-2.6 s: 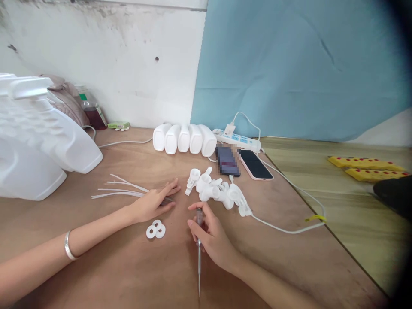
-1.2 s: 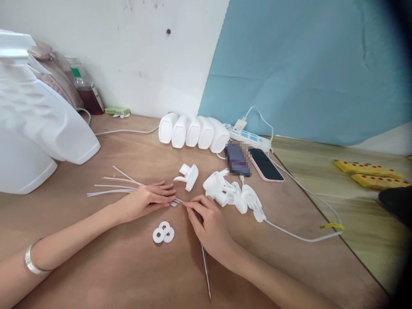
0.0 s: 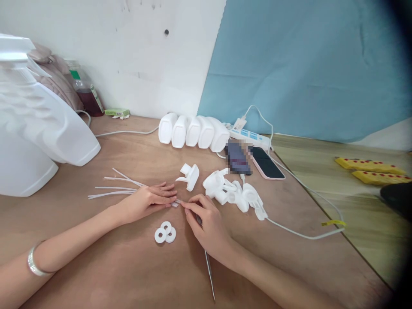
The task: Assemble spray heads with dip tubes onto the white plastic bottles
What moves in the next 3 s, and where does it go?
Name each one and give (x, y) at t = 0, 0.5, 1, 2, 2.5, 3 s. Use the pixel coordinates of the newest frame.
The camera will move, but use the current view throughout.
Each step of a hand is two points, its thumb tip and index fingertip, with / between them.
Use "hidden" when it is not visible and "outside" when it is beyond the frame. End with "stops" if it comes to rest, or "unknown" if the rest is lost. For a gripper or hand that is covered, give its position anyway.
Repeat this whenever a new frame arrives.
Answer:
clear-handled screwdriver: (206, 251) (206, 252) (206, 254) (207, 258) (204, 247) (212, 258)
bunch of thin dip tubes: (127, 190) (130, 190) (129, 193) (128, 194) (127, 194) (129, 199)
left hand: (169, 207)/(182, 200) (170, 206)/(182, 198) (172, 206)/(183, 199) (173, 206)/(183, 201) (173, 208)/(183, 198) (34, 74)/outside
right hand: (189, 209)/(177, 203) (190, 209)/(176, 202) (191, 212)/(176, 206) (188, 214)/(176, 202) (190, 207)/(181, 205) (195, 227)/(186, 221)

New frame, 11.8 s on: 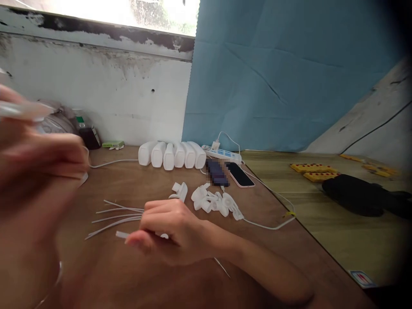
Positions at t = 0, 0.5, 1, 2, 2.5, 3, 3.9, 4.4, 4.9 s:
clear-handled screwdriver: (218, 262) (216, 261) (214, 259) (232, 223) (202, 260) (213, 219) (208, 213) (201, 216) (200, 218)
single thin dip tube: (124, 235) (100, 219) hidden hidden hidden hidden hidden hidden hidden
right hand: (127, 232)/(164, 237) (82, 215)/(103, 212) (166, 214)/(173, 216) (229, 219)/(232, 210) (194, 248)/(193, 257) (206, 217)/(210, 208) (212, 203)/(213, 203) (205, 198)/(206, 201) (205, 201)/(205, 205)

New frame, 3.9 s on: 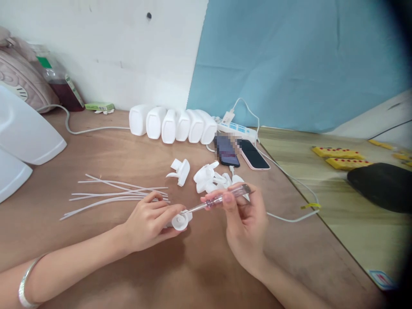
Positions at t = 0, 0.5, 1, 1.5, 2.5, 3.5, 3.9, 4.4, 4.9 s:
clear-handled screwdriver: (216, 201) (205, 202) (203, 205) (193, 240) (195, 243) (191, 229) stops
white trigger spray head: (180, 221) (179, 219) (176, 216) (155, 161) (179, 172) (179, 177) (179, 179) (167, 195) hidden
white ring washer: (180, 221) (179, 221) (186, 219) (164, 238) (163, 238) (159, 237) stops
white bottle with spray head: (31, 130) (31, 130) (31, 130) (31, 130) (31, 130) (13, 98) (101, 133) (139, 129) (72, 139)
left hand: (181, 223)/(187, 211) (182, 222)/(187, 210) (177, 217)/(183, 207) (160, 155)/(155, 156) (162, 139)/(146, 111) unknown
right hand: (227, 194)/(229, 193) (216, 183)/(215, 187) (214, 187)/(213, 192) (200, 249)/(204, 238) (175, 242)/(174, 233) (164, 171)/(145, 154) (175, 164)/(178, 166) (177, 143)/(172, 133) (93, 164)/(107, 151)

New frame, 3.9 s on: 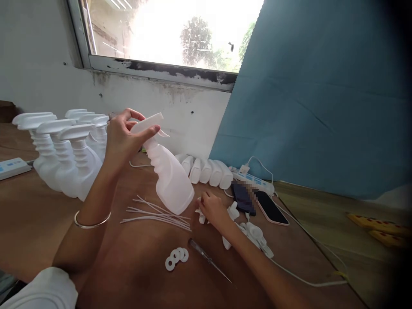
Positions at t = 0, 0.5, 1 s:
white bottle with spray head: (169, 173) (183, 173) (157, 174)
left hand: (157, 129)/(145, 124) (152, 122)/(143, 124) (112, 100)/(127, 103)
right hand: (200, 199)/(201, 202) (207, 185)/(203, 179) (179, 188)/(174, 184)

